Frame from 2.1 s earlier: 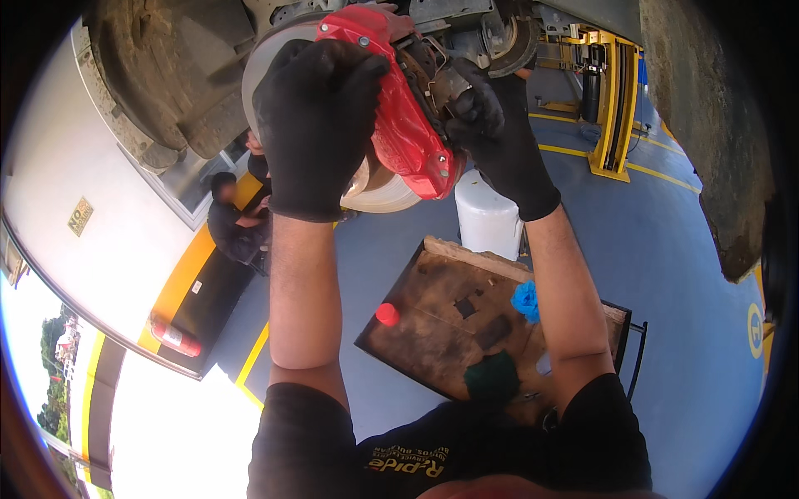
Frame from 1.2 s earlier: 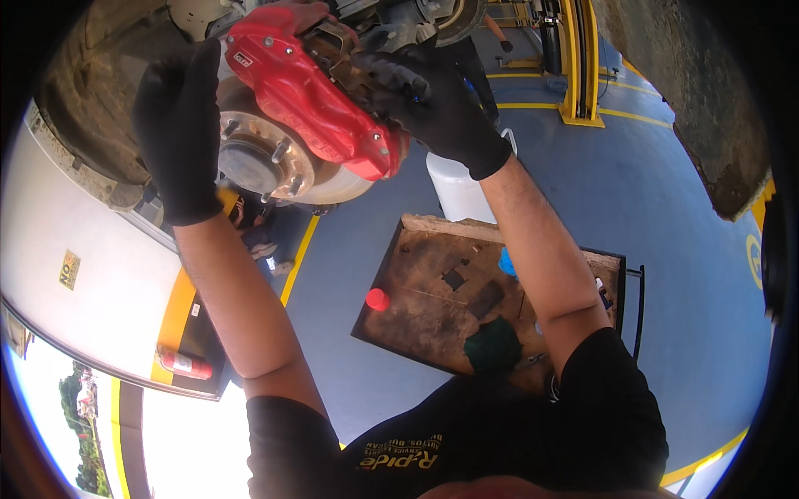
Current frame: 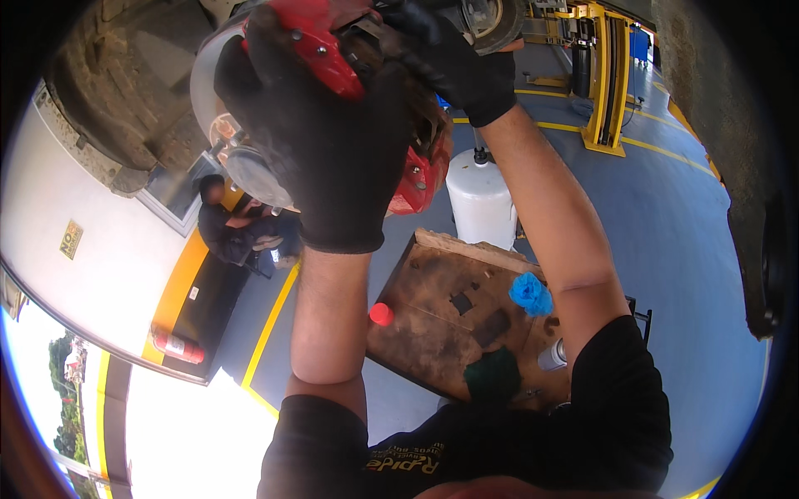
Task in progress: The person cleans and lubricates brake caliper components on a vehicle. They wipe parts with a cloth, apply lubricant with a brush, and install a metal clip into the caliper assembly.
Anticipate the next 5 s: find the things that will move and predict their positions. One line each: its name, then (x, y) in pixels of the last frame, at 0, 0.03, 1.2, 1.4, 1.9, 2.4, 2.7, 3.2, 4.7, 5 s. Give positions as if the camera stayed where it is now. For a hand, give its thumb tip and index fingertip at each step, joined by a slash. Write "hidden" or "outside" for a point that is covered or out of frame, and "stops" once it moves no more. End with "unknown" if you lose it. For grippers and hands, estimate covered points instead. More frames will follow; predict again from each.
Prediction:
left hand: (364, 63)/(272, 2) (365, 64)/(274, 3) (387, 132)/(298, 62) (396, 107)/(351, 36) (411, 188)/(369, 119) (502, 403)/(513, 370) (443, 377)/(443, 370) (438, 374)/(435, 366) (444, 374)/(441, 360) (505, 419)/(510, 390)
right hand: (373, 31)/outside (372, 29)/outside outside outside (478, 347)/(467, 325) (496, 395)/(501, 366) (595, 457)/(600, 432) (594, 454)/(594, 432) unknown

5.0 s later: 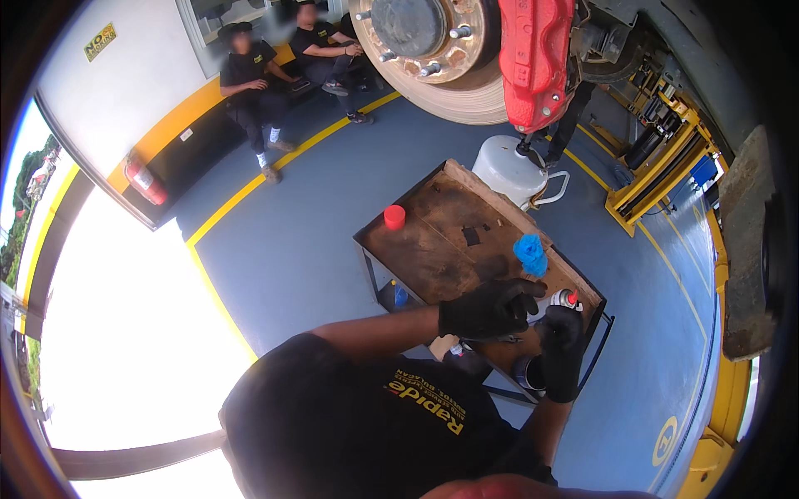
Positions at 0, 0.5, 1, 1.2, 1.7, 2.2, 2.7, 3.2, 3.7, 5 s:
thin metal caliper pin: (537, 319) hidden hidden hidden (550, 65) (551, 63) (541, 61) (549, 68) (558, 81) (557, 85)
left hand: (526, 325)/(537, 298) (466, 265)/(479, 247) (475, 226)/(493, 205) (523, 127)/(537, 95) (547, 97)/(556, 77) (549, 103)/(548, 77) (543, 76)/(538, 52) (549, 80)/(546, 58) (546, 105)/(550, 84) (538, 117)/(550, 84)
right hand: (542, 329)/(549, 317) (473, 262)/(475, 251) (502, 220)/(509, 195) (584, 144)/(604, 119) (572, 80)/(574, 53) (557, 78)/(578, 62) (553, 69)/(581, 54) (563, 61)/(571, 44) (561, 67)/(568, 43) (567, 80)/(578, 62)

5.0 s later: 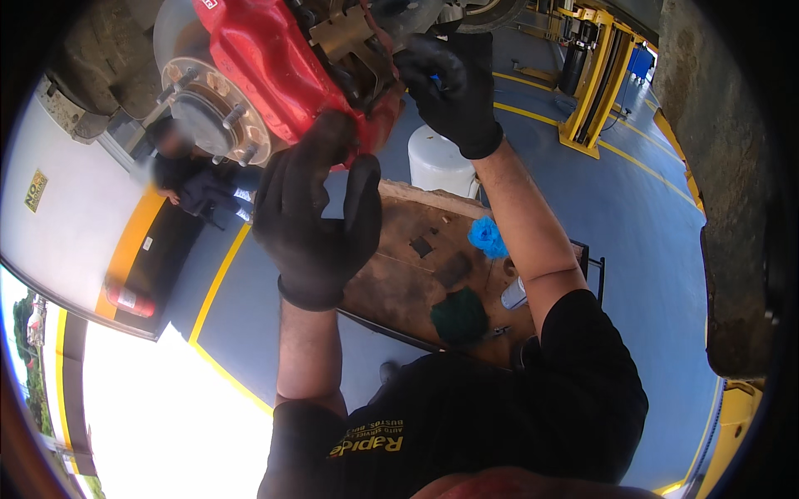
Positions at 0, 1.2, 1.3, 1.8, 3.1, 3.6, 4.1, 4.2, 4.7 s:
thin metal caliper pin: hidden hidden hidden hidden hidden hidden (461, 297) (454, 294) (426, 222)
left hand: (360, 156)/(339, 121) (350, 151)/(342, 126) (355, 156)/(348, 131) (414, 309)/(396, 260) (423, 313)/(415, 314) (417, 316)/(416, 314) (458, 300)/(461, 290) (447, 298)/(449, 288) (422, 235)/(420, 221)
right hand: (404, 71)/(403, 44) (397, 65)/(407, 44) (395, 63)/(405, 43) (406, 281)/(397, 253) unknown

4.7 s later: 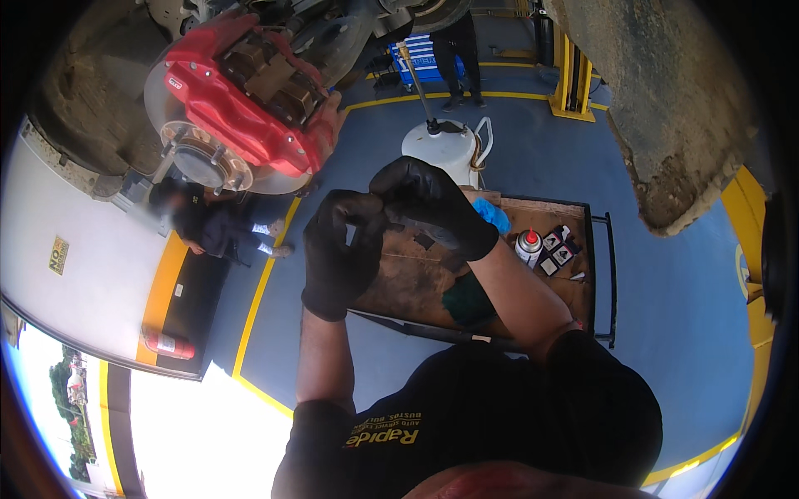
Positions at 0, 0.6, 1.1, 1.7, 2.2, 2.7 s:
thin metal caliper pin: (378, 206) (230, 55) (236, 46) stops
left hand: (379, 218)/(371, 206) (204, 80)/(191, 72) (211, 75)/(199, 66) stops
right hand: (387, 208)/(375, 185) (266, 22)/(260, 24) (266, 17)/(260, 21) (262, 16)/(262, 18) (264, 17)/(263, 21) (263, 20)/(262, 28)

